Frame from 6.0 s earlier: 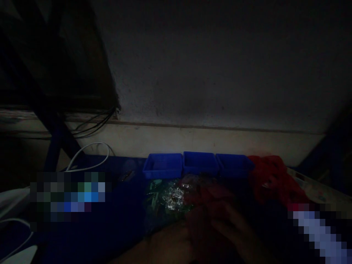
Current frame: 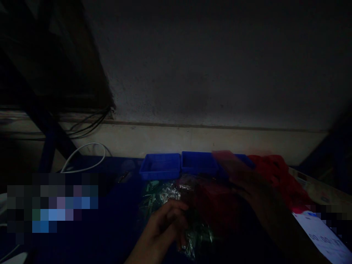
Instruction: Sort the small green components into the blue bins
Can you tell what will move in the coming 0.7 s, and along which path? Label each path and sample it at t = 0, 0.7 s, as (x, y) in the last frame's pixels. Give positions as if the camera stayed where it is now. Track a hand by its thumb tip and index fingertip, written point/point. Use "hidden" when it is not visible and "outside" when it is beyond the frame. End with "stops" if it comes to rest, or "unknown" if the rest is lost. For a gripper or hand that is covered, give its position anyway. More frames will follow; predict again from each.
left hand: (185, 214)/(188, 211) (189, 246)/(198, 254)
right hand: (242, 178)/(229, 175) (224, 194)/(216, 187)

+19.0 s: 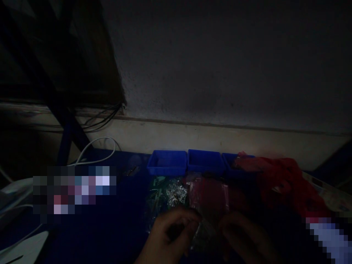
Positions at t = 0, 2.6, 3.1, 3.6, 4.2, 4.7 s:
pink translucent plastic bag: (209, 205) hidden (249, 162) stops
left hand: (197, 223)/(200, 229) (201, 246)/(210, 242) (206, 263)/(217, 259) (209, 263)/(218, 261) (207, 263)/outside (205, 261)/outside

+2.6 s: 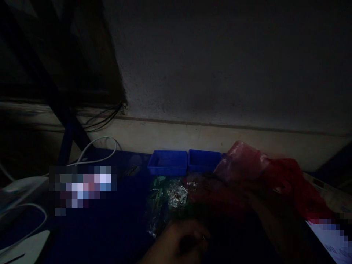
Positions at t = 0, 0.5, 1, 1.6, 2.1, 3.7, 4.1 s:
left hand: (202, 245)/(211, 242) (207, 263)/(217, 258) (210, 262)/(219, 261) (207, 262)/outside (205, 261)/outside (199, 209)/(197, 227) (200, 214)/(197, 232)

